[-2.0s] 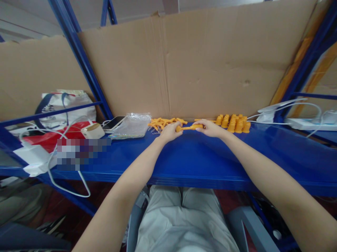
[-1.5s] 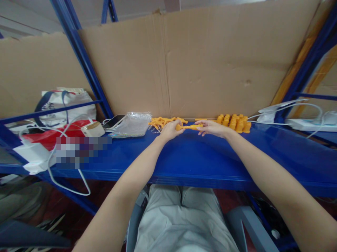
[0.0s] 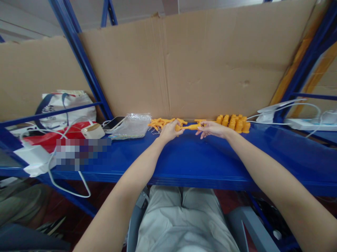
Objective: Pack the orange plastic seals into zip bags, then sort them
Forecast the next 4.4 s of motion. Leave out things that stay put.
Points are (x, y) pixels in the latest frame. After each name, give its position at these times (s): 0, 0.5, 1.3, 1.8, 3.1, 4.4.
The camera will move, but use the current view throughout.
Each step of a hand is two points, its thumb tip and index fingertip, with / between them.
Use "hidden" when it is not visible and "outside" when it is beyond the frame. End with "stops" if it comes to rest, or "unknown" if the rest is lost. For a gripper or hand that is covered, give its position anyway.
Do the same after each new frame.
right hand: (195, 128)/(196, 127) (194, 121)/(197, 129) (198, 119)/(198, 126) (195, 127)/(197, 125) (195, 125)/(197, 128) (197, 122)/(199, 129)

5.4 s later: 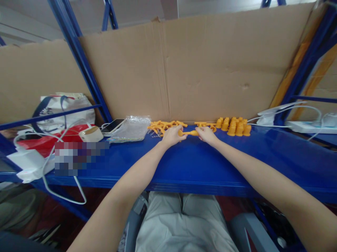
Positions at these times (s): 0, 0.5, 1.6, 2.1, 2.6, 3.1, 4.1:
orange plastic bell-shaped sleeve: (196, 133) (196, 132) (195, 138) (196, 138) (196, 136) (195, 131) (200, 128)
left hand: (185, 135)/(182, 132) (185, 136)/(182, 133) (185, 139)/(181, 138) (185, 140)/(182, 138) (186, 139)/(181, 136) (183, 133)/(181, 128) (174, 137)/(175, 135)
right hand: (195, 128)/(198, 134) (198, 126)/(197, 135) (194, 131)/(197, 143) (195, 131)/(196, 142) (195, 131)/(196, 140) (196, 126)/(195, 129) (198, 126)/(201, 124)

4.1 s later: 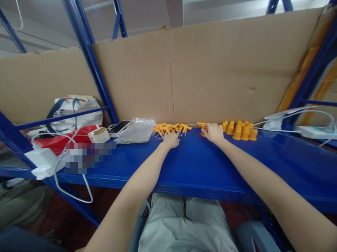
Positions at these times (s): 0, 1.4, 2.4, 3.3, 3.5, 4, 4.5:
orange plastic bell-shaped sleeve: hidden hidden hidden (226, 125) (224, 125) (206, 136) (208, 135)
left hand: (178, 139)/(179, 137) (177, 138)/(184, 136) (184, 140)/(187, 138) (180, 144)/(179, 145) (182, 144)/(179, 144) (185, 138)/(184, 136) (185, 139)/(184, 135)
right hand: (202, 129)/(206, 127) (203, 125)/(203, 118) (228, 129)/(228, 127) (226, 126)/(228, 122) (221, 126)/(222, 124) (205, 141)/(204, 138) (209, 136)/(205, 134)

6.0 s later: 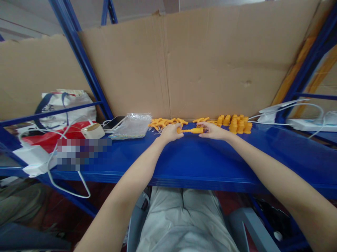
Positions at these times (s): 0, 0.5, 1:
right hand: (197, 135)/(193, 125) (197, 125)/(197, 129) (197, 130)/(198, 129)

